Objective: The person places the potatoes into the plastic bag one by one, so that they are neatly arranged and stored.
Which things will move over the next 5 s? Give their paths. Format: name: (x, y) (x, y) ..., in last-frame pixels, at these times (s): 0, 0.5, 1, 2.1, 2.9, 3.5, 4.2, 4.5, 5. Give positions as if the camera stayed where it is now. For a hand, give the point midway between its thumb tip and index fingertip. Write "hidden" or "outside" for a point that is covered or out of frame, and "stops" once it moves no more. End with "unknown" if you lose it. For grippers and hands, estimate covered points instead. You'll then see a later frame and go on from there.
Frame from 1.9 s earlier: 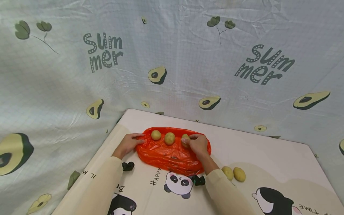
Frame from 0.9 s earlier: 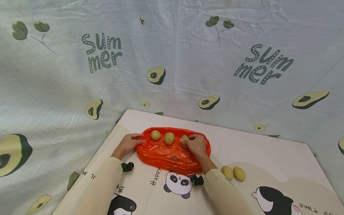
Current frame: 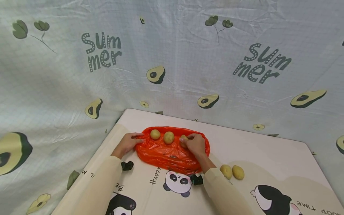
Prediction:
right hand: (182, 138) (184, 138) (186, 138) (202, 141) (220, 151) (226, 162) (223, 169) stops

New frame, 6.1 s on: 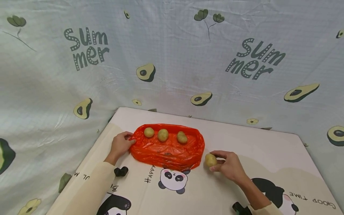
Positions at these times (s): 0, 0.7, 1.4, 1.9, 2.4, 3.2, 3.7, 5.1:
yellow potato: (211, 160) (203, 158) (197, 157) (191, 157) (186, 154) (179, 152) (176, 151) (169, 149)
right hand: (207, 161) (200, 158) (194, 157) (189, 157) (183, 153) (177, 151) (174, 150) (166, 149)

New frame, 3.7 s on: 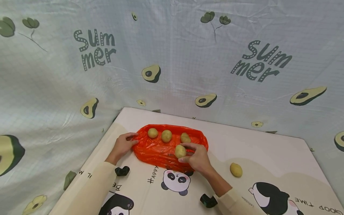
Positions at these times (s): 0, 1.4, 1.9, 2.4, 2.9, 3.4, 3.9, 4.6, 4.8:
yellow potato: (180, 152) (172, 150) (170, 150) (168, 149) (167, 149) (166, 148) (164, 147) (161, 147) (161, 147)
right hand: (178, 151) (169, 149) (167, 149) (166, 148) (164, 147) (163, 146) (161, 146) (158, 145) (158, 145)

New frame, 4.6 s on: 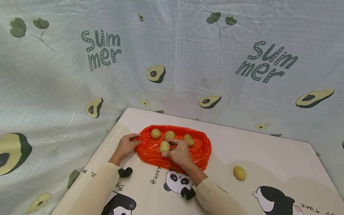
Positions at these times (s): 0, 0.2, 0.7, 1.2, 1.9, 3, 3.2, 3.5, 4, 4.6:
yellow potato: (165, 148) (165, 147) (162, 146) (160, 146) (159, 144) (156, 145) (155, 145) stops
right hand: (162, 145) (162, 145) (159, 144) (157, 144) (156, 142) (153, 143) (153, 143) (153, 143) stops

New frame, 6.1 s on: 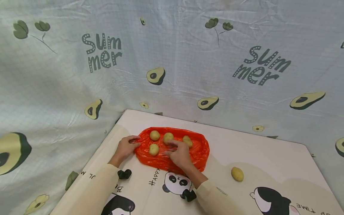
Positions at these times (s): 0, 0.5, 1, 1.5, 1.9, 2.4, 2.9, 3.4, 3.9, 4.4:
right hand: (163, 146) (169, 148) (174, 150) (179, 151) (184, 151) (191, 154) (200, 155) (213, 157) (224, 160) (229, 169)

